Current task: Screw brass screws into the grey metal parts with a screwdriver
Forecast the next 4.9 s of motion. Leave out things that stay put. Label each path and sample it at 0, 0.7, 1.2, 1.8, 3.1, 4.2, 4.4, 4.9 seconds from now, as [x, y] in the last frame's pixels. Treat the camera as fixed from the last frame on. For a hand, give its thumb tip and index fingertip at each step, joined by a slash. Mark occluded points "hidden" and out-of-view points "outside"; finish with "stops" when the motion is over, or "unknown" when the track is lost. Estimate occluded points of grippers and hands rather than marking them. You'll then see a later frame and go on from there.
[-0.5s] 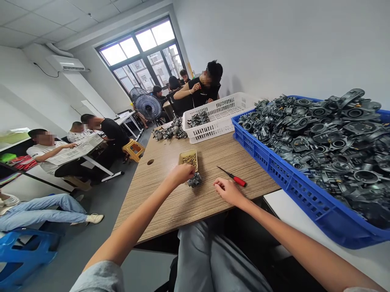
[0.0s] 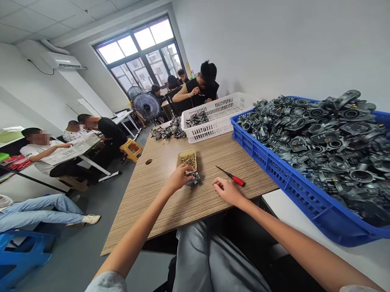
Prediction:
red-handled screwdriver: [232, 177] [232, 177] [229, 175] [221, 174] [217, 183] [208, 180] [206, 181] [211, 181]
left hand: [194, 177]/[193, 173] [201, 185]/[196, 176] [196, 184]/[195, 172] [200, 187]/[194, 172] stops
right hand: [215, 186]/[214, 188] [214, 187]/[214, 188] [231, 177]/[234, 171] [224, 171]/[232, 180] [217, 181]/[229, 186] [214, 183]/[213, 180] [217, 183]/[211, 183] [215, 183]/[217, 180]

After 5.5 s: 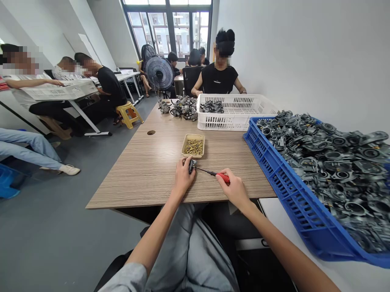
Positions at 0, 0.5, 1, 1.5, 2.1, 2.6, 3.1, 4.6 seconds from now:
red-handled screwdriver: [214, 174] [212, 176] [216, 175] [215, 175] [227, 169] stops
black wristwatch: hidden hidden hidden hidden outside outside outside [384, 290]
right hand: [217, 176]/[219, 177] [216, 183]/[217, 179] [219, 178]/[221, 180] [219, 181]/[222, 178] [229, 173]/[232, 174] outside outside outside

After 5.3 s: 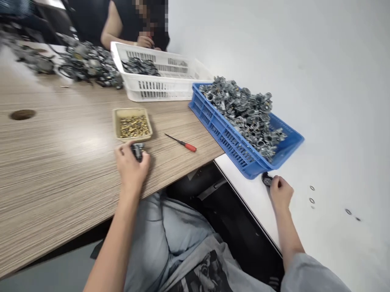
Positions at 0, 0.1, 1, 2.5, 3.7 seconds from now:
red-handled screwdriver: [183, 144] [183, 144] [179, 144] [177, 154] [174, 153]
black wristwatch: [268, 180] [266, 179] hidden [276, 181] [276, 181]
right hand: [276, 177]/[274, 185] [277, 178]/[275, 182] [182, 145]/[182, 148] [181, 152]/[185, 159] [180, 154]/[182, 154]

